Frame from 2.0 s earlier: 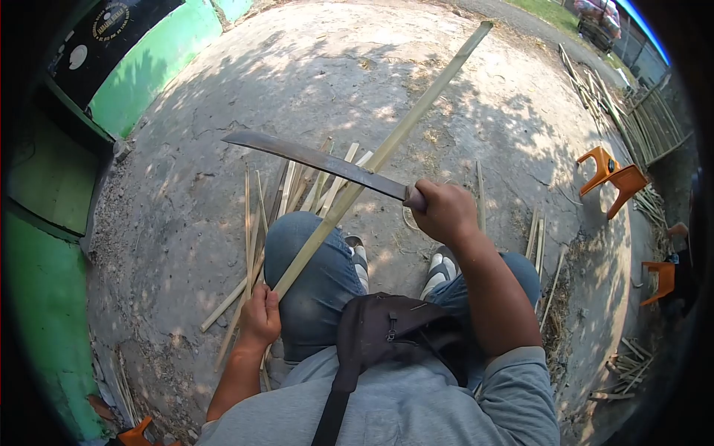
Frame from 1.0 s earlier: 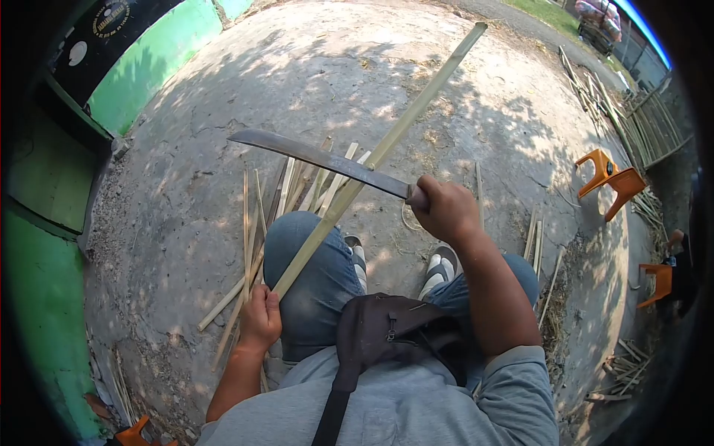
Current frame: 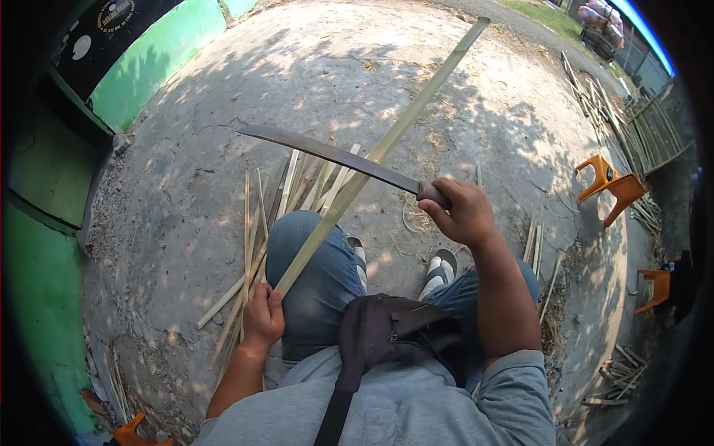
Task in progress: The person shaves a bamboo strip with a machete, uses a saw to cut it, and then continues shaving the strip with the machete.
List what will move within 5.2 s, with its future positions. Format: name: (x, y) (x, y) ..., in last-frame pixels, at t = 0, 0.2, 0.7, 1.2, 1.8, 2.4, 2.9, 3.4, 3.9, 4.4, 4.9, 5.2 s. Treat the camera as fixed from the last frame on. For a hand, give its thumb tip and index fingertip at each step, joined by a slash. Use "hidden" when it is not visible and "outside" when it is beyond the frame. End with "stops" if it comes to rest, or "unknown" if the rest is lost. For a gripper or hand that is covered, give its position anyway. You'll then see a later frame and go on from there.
machete: (346, 158) (324, 194) (318, 214) (314, 213) (320, 215) (339, 152) (362, 139) (360, 123) (369, 125) (337, 197) (325, 194) (423, 82)
long bamboo strip: (378, 155) (379, 151) (377, 150) (376, 151) (384, 152) (382, 154) (382, 153) (381, 152) (387, 152) (389, 145) (385, 136) (389, 147)
right hand: (419, 205)/(438, 198) (404, 231)/(422, 217) (392, 240)/(412, 224) (391, 237)/(413, 221) (395, 235)/(414, 216) (420, 195)/(437, 181) (428, 189)/(446, 177) (424, 182)/(444, 176) (433, 183)/(451, 175) (413, 218)/(431, 197) (406, 219)/(425, 199) (458, 158)/(475, 163)

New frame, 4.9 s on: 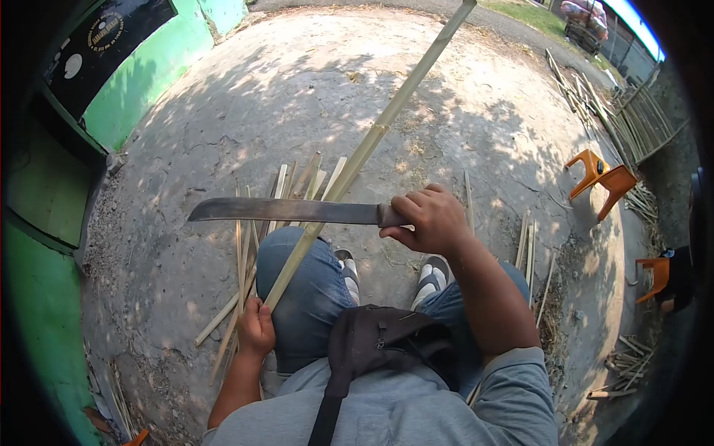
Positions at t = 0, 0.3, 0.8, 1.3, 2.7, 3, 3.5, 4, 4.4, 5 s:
machete: (303, 211) (395, 94) (321, 208) (312, 181) (331, 187) (424, 93) (459, 93) (436, 97) (399, 100) (343, 206)
long bamboo strip: (363, 149) (367, 160) (369, 159) (366, 155) (375, 160) (379, 170) (384, 179) (390, 172) (390, 164) (363, 197)
left hand: (266, 306)/(263, 306) (265, 306)/(261, 306) (266, 305)/(261, 305) (266, 305)/(263, 307) (266, 307)/(261, 306) (266, 306)/(259, 305) (264, 304)/(255, 301) (264, 304)/(258, 304) (263, 302)/(259, 303) (253, 355)/(252, 354)
right hand: (383, 231)/(402, 210) (433, 167)/(452, 170) (398, 223)/(418, 204) (393, 223)/(414, 208) (412, 212)/(433, 198) (457, 160)/(469, 170) (475, 146)/(483, 166) (487, 159)/(495, 167) (458, 172)/(470, 178) (412, 225)/(439, 214)

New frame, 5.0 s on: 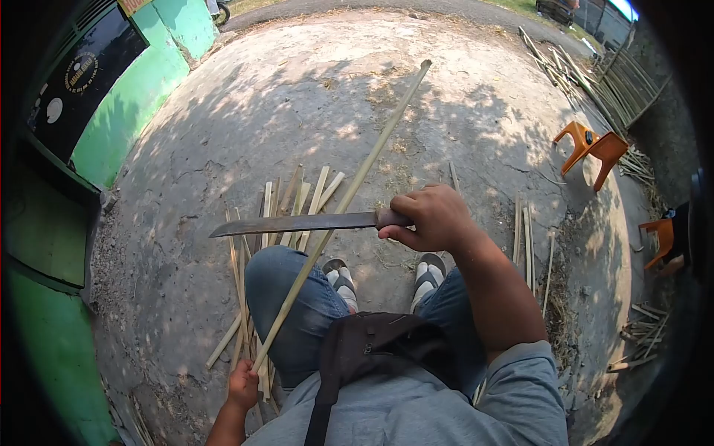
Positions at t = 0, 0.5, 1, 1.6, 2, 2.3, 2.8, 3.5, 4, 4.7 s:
machete: (311, 222) (323, 162) (308, 182) (314, 180) (307, 181) (322, 156) (336, 138) (316, 152) (322, 162) (367, 101)
long bamboo strip: (343, 206) (349, 201) (352, 202) (355, 205) (352, 198) (342, 198) (344, 196) (349, 190) (352, 193) (353, 196)
right hand: (383, 232)/(411, 216) (400, 199)/(426, 190) (390, 213)/(418, 200) (398, 204)/(424, 192) (395, 206)/(419, 194) (396, 192)/(422, 184) (406, 185)/(433, 181) (402, 196)/(429, 190) (410, 191)/(437, 182) (431, 165)/(454, 167)

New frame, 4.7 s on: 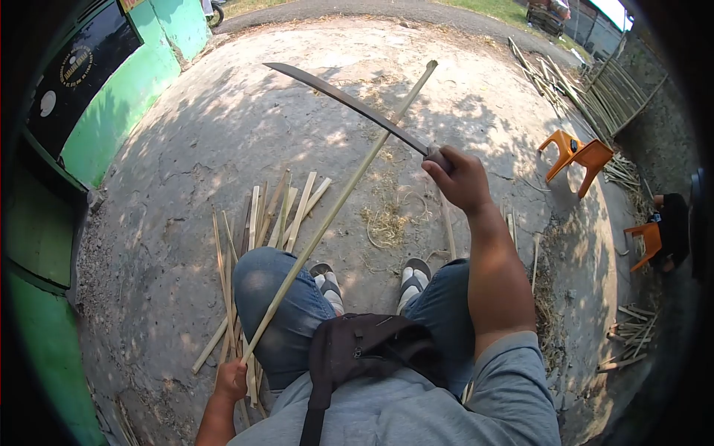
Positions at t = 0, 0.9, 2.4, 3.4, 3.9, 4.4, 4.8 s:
machete: (359, 107) (347, 121) (381, 90) (381, 88) (368, 96) stops
right hand: (419, 170)/(441, 172) (416, 179)/(438, 176) (438, 160)/(457, 165) (437, 158)/(459, 164) (438, 161)/(460, 166) (436, 164)/(459, 167) (428, 162)/(449, 163)

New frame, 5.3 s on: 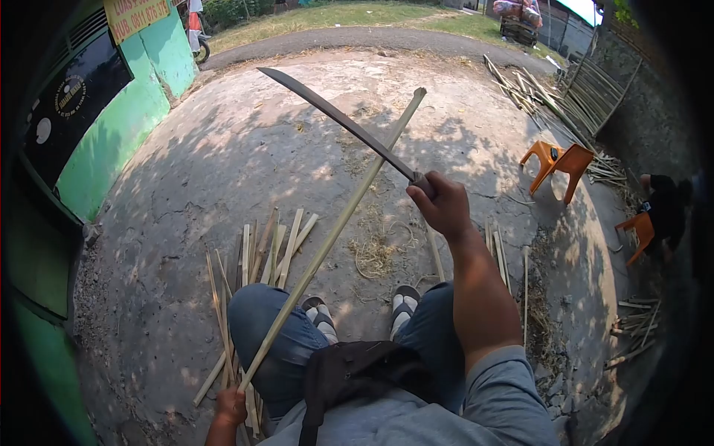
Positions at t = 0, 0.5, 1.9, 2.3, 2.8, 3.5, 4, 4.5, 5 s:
machete: (351, 125) (383, 107) (302, 190) (287, 212) (287, 209) (299, 189) (299, 183) (301, 182) (312, 175)
long bamboo strip: (337, 227) (341, 227) (302, 238) (315, 241) (315, 236) (313, 237) (312, 238) (310, 239) (317, 241)
right hand: (406, 191)/(426, 193) (421, 179)/(434, 185) (372, 225)/(398, 218) (348, 239)/(371, 227) (351, 238)/(375, 230) (355, 228)/(380, 223) (358, 224)/(382, 220) (357, 226)/(378, 221) (376, 207)/(385, 207)

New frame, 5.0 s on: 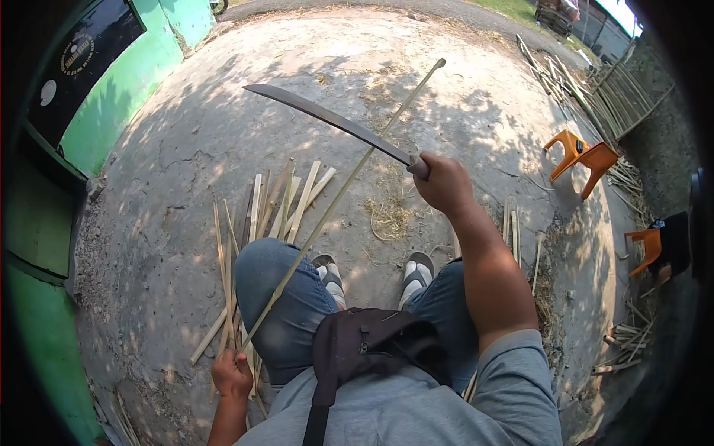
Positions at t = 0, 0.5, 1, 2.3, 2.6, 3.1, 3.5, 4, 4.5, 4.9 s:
machete: (344, 124) (356, 117) (320, 166) (365, 108) (342, 137) (335, 147) (378, 97) (390, 95) (337, 148) (350, 127)
long bamboo strip: (338, 196) (344, 196) (347, 190) (346, 191) (349, 183) (346, 182) (350, 192) (351, 196) (350, 193) (353, 188)
right hand: (412, 167)/(421, 168) (420, 162)/(433, 166) (406, 194)/(419, 179) (429, 168)/(442, 169) (420, 184)/(443, 180) (411, 192)/(431, 181) (434, 158)/(450, 160) (442, 153)/(459, 159) (416, 187)/(436, 178) (422, 183)/(442, 179)

